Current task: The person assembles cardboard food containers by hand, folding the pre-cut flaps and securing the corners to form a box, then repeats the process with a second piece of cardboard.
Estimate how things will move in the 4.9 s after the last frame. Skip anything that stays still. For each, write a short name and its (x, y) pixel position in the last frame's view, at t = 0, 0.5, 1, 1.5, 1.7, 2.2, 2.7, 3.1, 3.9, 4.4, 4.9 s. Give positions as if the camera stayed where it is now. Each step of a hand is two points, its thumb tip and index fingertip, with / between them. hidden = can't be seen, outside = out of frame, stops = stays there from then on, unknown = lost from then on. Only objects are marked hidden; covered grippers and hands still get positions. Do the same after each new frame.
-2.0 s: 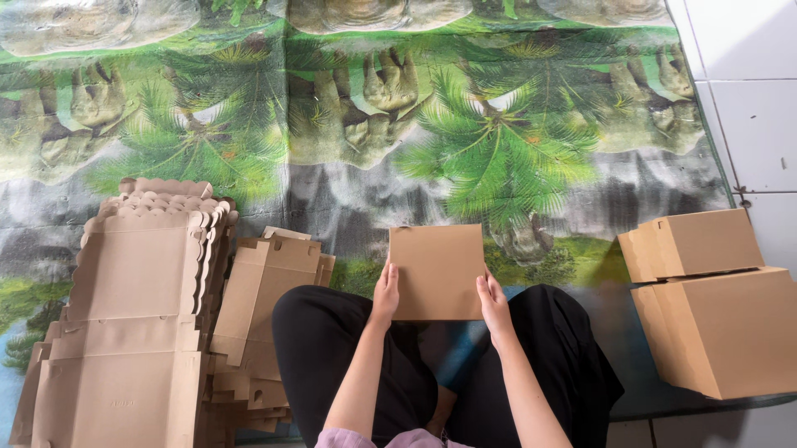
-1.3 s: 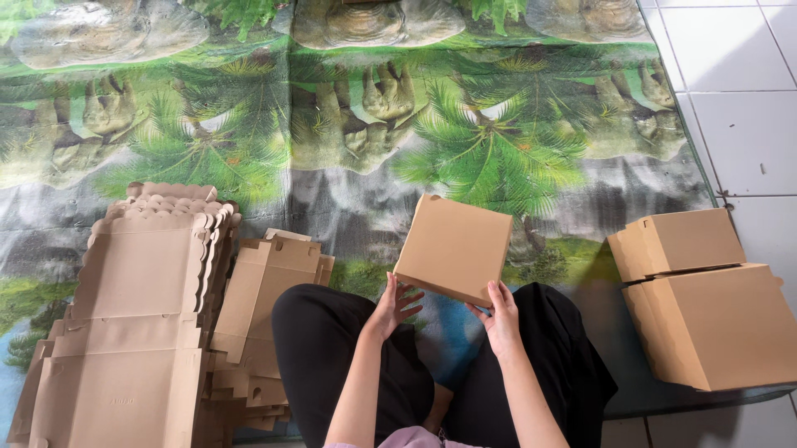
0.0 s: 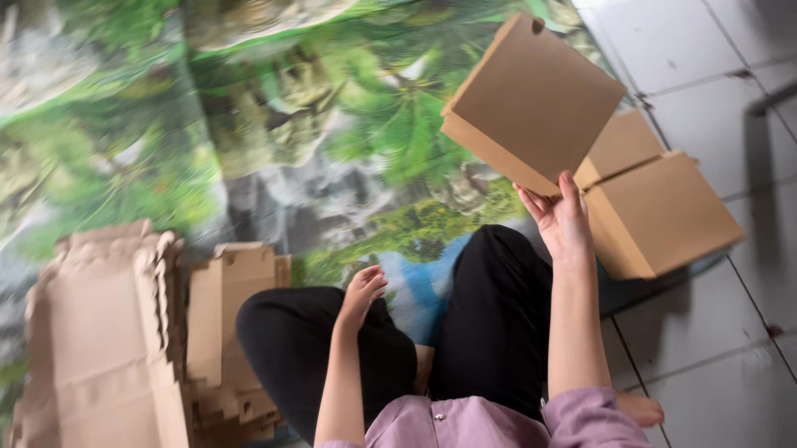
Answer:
assembled brown cardboard box: (533, 105) (676, 160) (685, 201) (683, 197) (673, 200) stops
small pre-cut cardboard box blank: (230, 314) (230, 314) (230, 314) (230, 314) (230, 314) (230, 314) (230, 314) (230, 314) (125, 297) (418, 244) (396, 263)
left hand: (382, 276)/(377, 268) (383, 279)/(379, 273) (385, 279)/(382, 272) (385, 277)/(382, 271) (385, 276)/(383, 271) (381, 273)/(380, 268) (364, 268)/(369, 256) (207, 340)/(197, 325) (137, 330)/(135, 342) (372, 262)/(366, 259) (359, 277)/(341, 273)
right hand: (565, 167)/(548, 175) (691, 217)/(672, 225) (693, 259)/(681, 270) (693, 245)/(684, 256) (703, 252)/(708, 263) (459, 298)/(462, 266) (455, 217)/(456, 214) (456, 226)/(459, 230) (459, 231)/(462, 232) (455, 236)/(436, 241) (413, 257)/(409, 247)

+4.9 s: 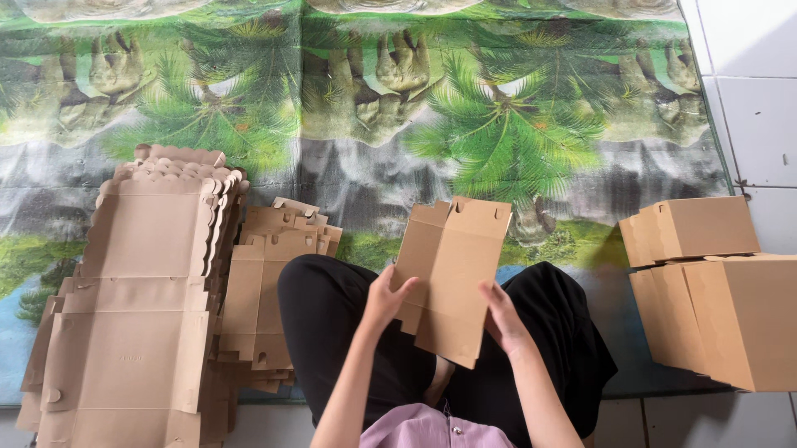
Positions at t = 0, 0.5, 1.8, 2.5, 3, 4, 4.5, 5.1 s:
small pre-cut cardboard box blank: (451, 277) (448, 273) (461, 250) (437, 267) (453, 263) (442, 205) (436, 217) (437, 210)
left hand: (415, 279)/(396, 268) (401, 278)/(400, 262) (383, 255)/(393, 242) (402, 247)/(412, 242) (410, 243)/(420, 244) (419, 276)/(409, 273) (463, 275)/(432, 269) (439, 281)/(450, 256)
right hand: (478, 281)/(473, 268) (526, 269)/(482, 257) (512, 270)/(524, 245) (499, 266)/(501, 249) (508, 262)/(507, 246) (499, 185)/(525, 141) (481, 282)/(469, 264) (461, 258)/(497, 224)

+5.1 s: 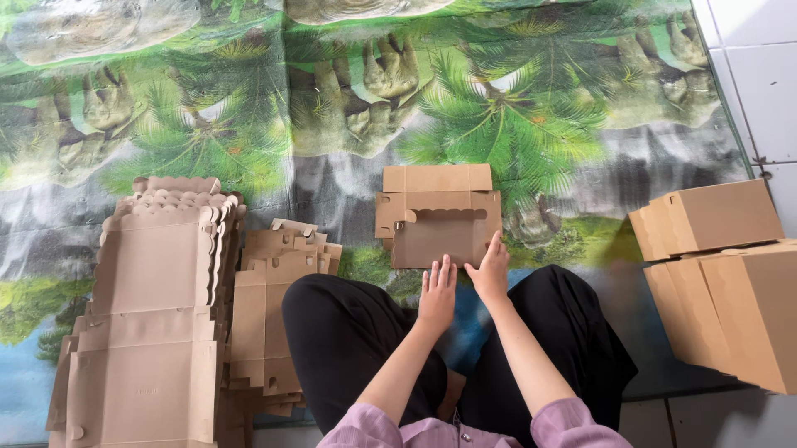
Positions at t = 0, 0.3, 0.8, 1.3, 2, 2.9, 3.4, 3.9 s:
left hand: (446, 292)/(455, 265) (453, 287)/(464, 261) (453, 284)/(460, 259) (448, 290)/(459, 255) (423, 281)/(432, 259) (415, 291)/(411, 264) stops
right hand: (467, 267)/(500, 229) (485, 264)/(487, 238) (470, 266)/(462, 242) (466, 255)/(463, 220) (482, 301)/(467, 267) (474, 305)/(470, 270) (474, 299)/(469, 264) (475, 296)/(461, 262)

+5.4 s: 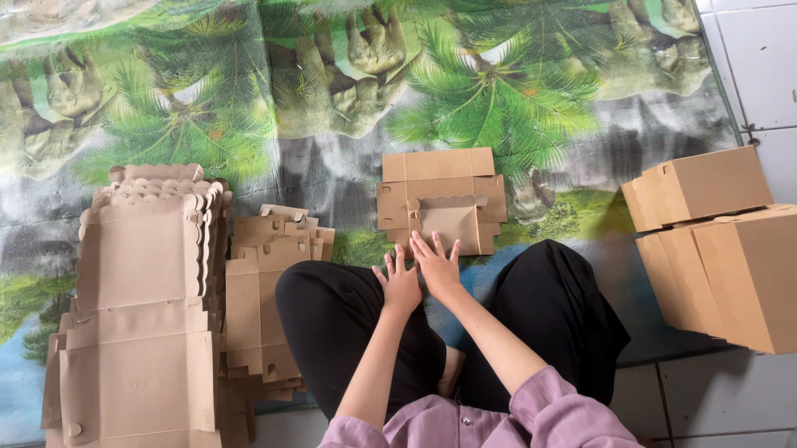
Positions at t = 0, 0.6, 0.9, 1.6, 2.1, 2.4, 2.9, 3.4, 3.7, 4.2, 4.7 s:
right hand: (433, 267)/(410, 239) (419, 253)/(410, 228) (418, 242)/(407, 225) (420, 238)/(403, 197) (423, 254)/(408, 228) (435, 271)/(415, 246) (490, 240)/(470, 221) (480, 232)/(489, 200) (483, 231)/(483, 193) (474, 238)/(465, 203) (475, 238)/(463, 196)

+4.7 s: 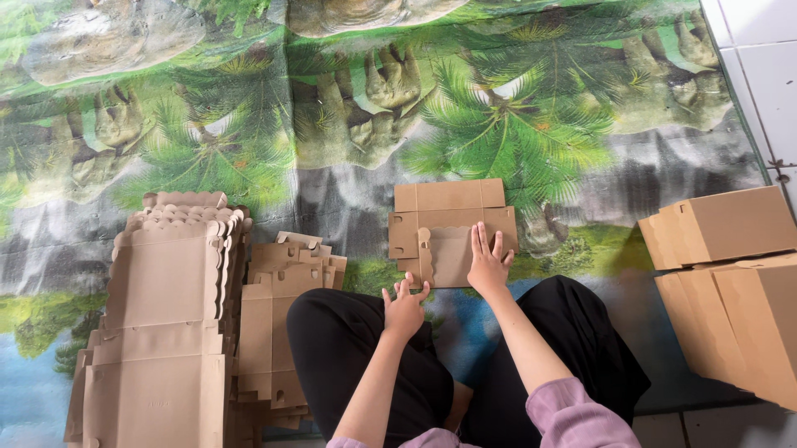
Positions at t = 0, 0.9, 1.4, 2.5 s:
left hand: (420, 307)/(429, 284) (420, 309)/(427, 286) (409, 298)/(415, 273) (449, 308)/(432, 272)
right hand: (485, 271)/(474, 229) (478, 313)/(476, 271) (474, 321)/(476, 281) (476, 271)/(471, 243)

